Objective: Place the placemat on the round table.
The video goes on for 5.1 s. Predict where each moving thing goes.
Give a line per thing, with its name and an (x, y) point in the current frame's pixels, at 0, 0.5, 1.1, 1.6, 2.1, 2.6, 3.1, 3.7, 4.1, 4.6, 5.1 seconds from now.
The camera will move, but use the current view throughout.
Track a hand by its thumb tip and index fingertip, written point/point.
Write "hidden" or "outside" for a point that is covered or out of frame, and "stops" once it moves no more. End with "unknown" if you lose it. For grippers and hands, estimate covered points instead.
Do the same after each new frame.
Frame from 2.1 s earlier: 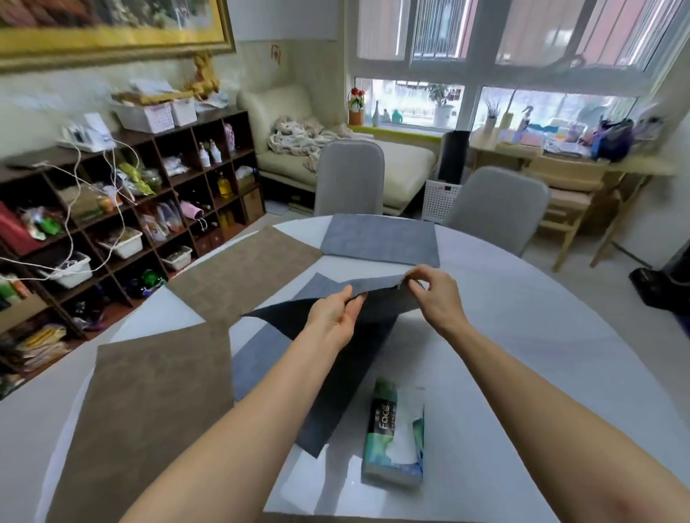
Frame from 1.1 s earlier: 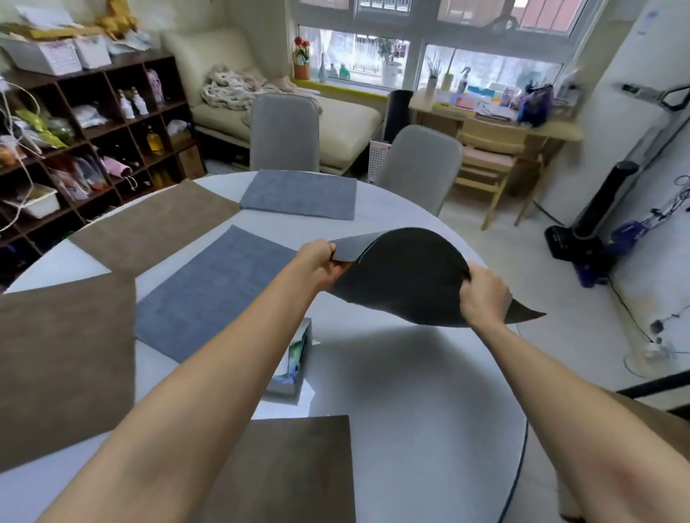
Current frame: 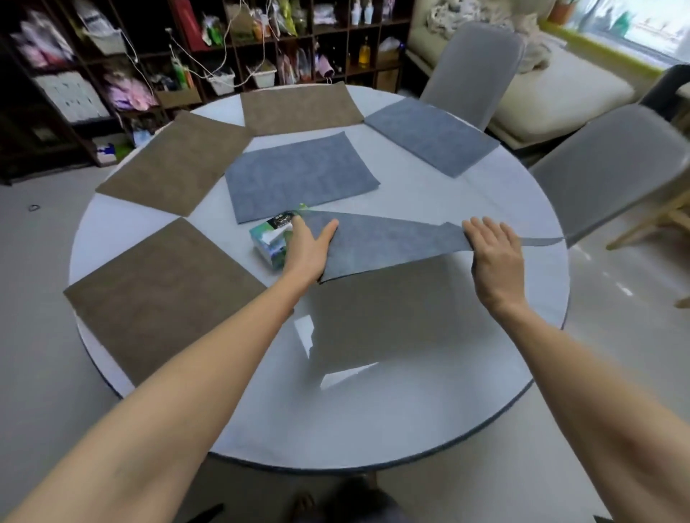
blue-gray placemat: (397, 244) (390, 318) (394, 332) (401, 338) (402, 344) (387, 370) (385, 370) (386, 371) (385, 369) stops
left hand: (333, 220)/(313, 223) (327, 347)/(293, 325) (340, 397)/(310, 380) (351, 424)/(319, 403) (375, 370)/(342, 345) (450, 316)/(413, 273) (460, 328)/(414, 275) stops
right hand: (485, 246)/(473, 227) (452, 357)/(430, 343) (473, 377)/(433, 358) (479, 391)/(440, 366) (468, 356)/(461, 326) (439, 283)/(441, 261) (444, 268)/(446, 246) (430, 259)/(437, 262) (441, 253)/(447, 265) (446, 255)/(452, 259) (449, 262)/(452, 260)

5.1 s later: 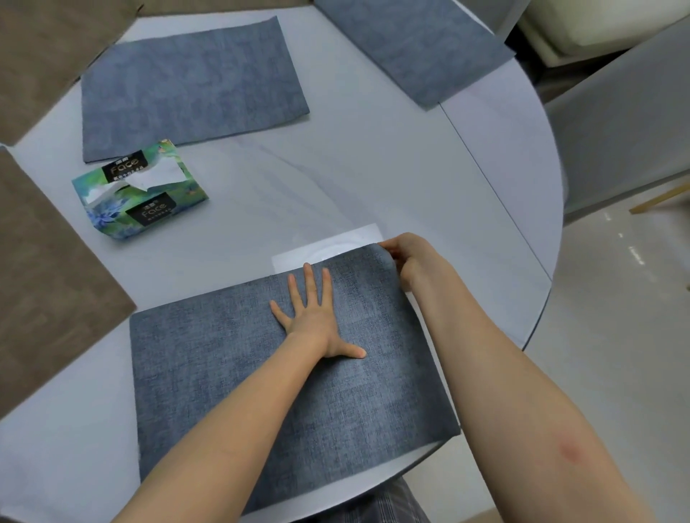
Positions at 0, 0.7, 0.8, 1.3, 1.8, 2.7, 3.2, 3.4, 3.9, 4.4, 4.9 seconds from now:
blue-gray placemat: (282, 372) (282, 378) (282, 377) (269, 373) (273, 369) (269, 366) (282, 378) stops
blue-gray placemat: (191, 86) (191, 86) (191, 86) (191, 86) (191, 86) (191, 86) (191, 86) (191, 86) (205, 69) (233, 52) (369, 96)
left hand: (368, 357)/(324, 269) (367, 357)/(322, 269) (367, 357)/(323, 271) (400, 420)/(396, 336) (397, 465)/(400, 354) (396, 462)/(401, 354) (340, 299)/(333, 274) (307, 221)/(290, 207) (320, 225)/(271, 185) (300, 205)/(263, 173) (351, 130)/(320, 92)
right hand: (375, 255)/(375, 254) (362, 280)/(366, 246) (376, 268)/(385, 235) (472, 417)/(463, 413) (444, 419)/(443, 432) (416, 426)/(446, 393) (429, 277)/(423, 258) (360, 184)/(354, 186) (296, 121)/(277, 109) (305, 75)/(292, 73) (472, 55)/(437, 36)

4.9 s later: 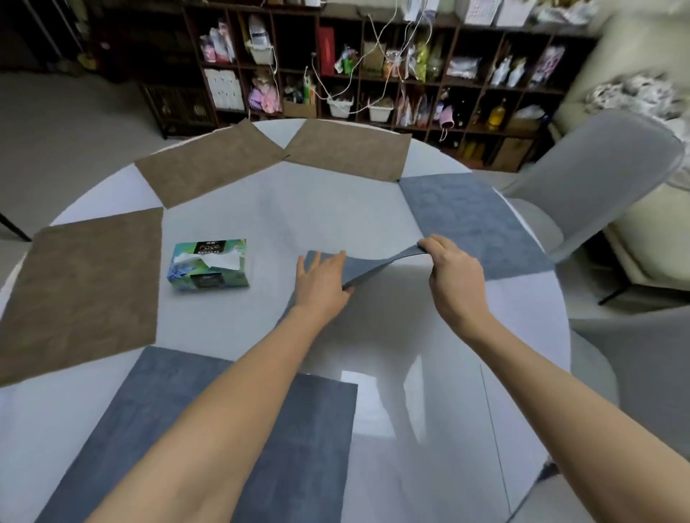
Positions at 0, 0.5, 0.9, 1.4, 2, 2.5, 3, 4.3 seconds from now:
blue-gray placemat: (361, 270) (430, 372) (425, 324) (472, 359) (496, 407) (495, 400) (504, 405) (472, 370)
left hand: (349, 284)/(341, 251) (333, 355)/(351, 341) (337, 345)/(354, 318) (431, 448)/(430, 395) outside/(470, 455) outside/(472, 456) (513, 495)/(473, 458) (490, 355)/(425, 306)
right hand: (447, 270)/(425, 249) (541, 370)/(529, 363) (532, 316)/(502, 304) (533, 333)/(494, 328) (552, 378)/(515, 367) (557, 382)/(518, 366) (562, 418)/(523, 376) (455, 297)/(445, 276)

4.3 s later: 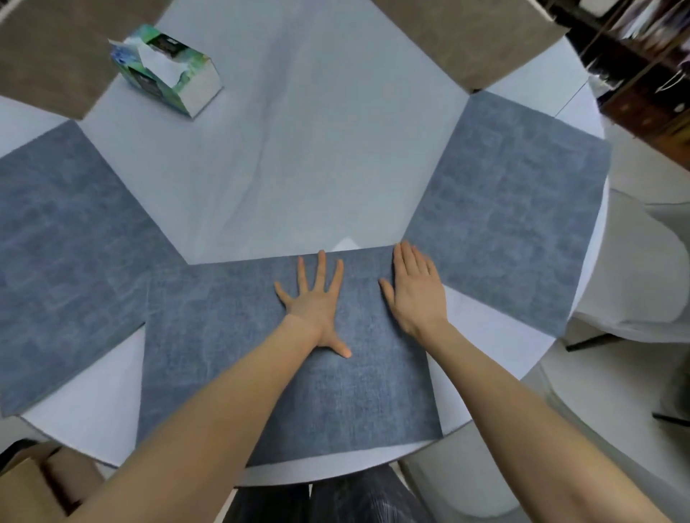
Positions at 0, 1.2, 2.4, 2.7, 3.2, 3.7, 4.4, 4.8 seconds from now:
blue-gray placemat: (289, 356) (291, 353) (225, 361) (206, 361) (200, 392) (245, 433) (231, 449) (274, 398)
left hand: (352, 359)/(338, 261) (352, 359)/(339, 261) (170, 277)/(165, 275) (152, 269)/(169, 272) (114, 351)/(128, 343) (148, 468)/(143, 485) (157, 458)/(156, 424) (358, 447)/(347, 389)
right hand: (383, 277)/(400, 248) (387, 238)/(374, 220) (176, 347)/(210, 291) (167, 351)/(208, 292) (175, 377)/(193, 333) (180, 477)/(184, 414) (220, 442)/(225, 408) (433, 432)/(440, 417)

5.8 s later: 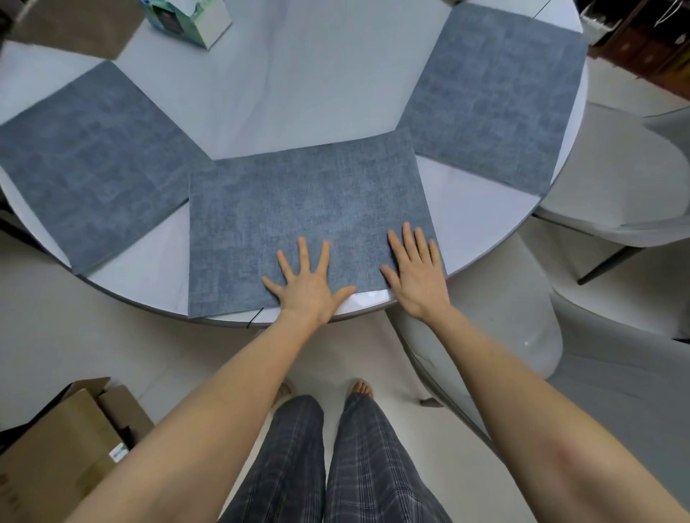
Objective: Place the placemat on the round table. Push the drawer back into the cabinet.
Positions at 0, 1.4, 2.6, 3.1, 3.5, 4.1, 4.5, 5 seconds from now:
blue-gray placemat: (310, 221) (82, 200) hidden hidden hidden hidden hidden hidden
left hand: (356, 283)/(325, 239) outside outside outside outside outside outside outside
right hand: (383, 263)/(395, 231) outside outside outside outside outside outside outside

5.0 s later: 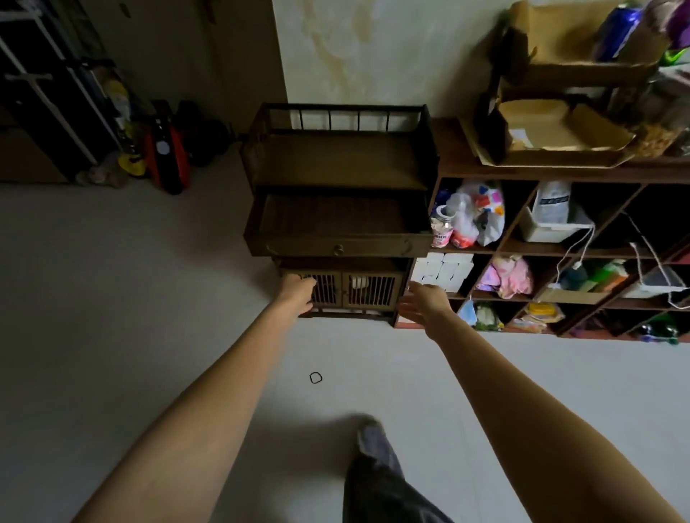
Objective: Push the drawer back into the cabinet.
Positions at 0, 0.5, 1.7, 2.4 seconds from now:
dark wooden drawer: (340, 226) (342, 224) (342, 218) (344, 210)
left hand: (313, 282)/(309, 278) (318, 225)/(316, 239) (289, 191)/(306, 208) (301, 174)/(312, 195)
right hand: (411, 286)/(403, 293) (375, 228)/(370, 243) (378, 197)/(366, 206) (379, 175)/(367, 191)

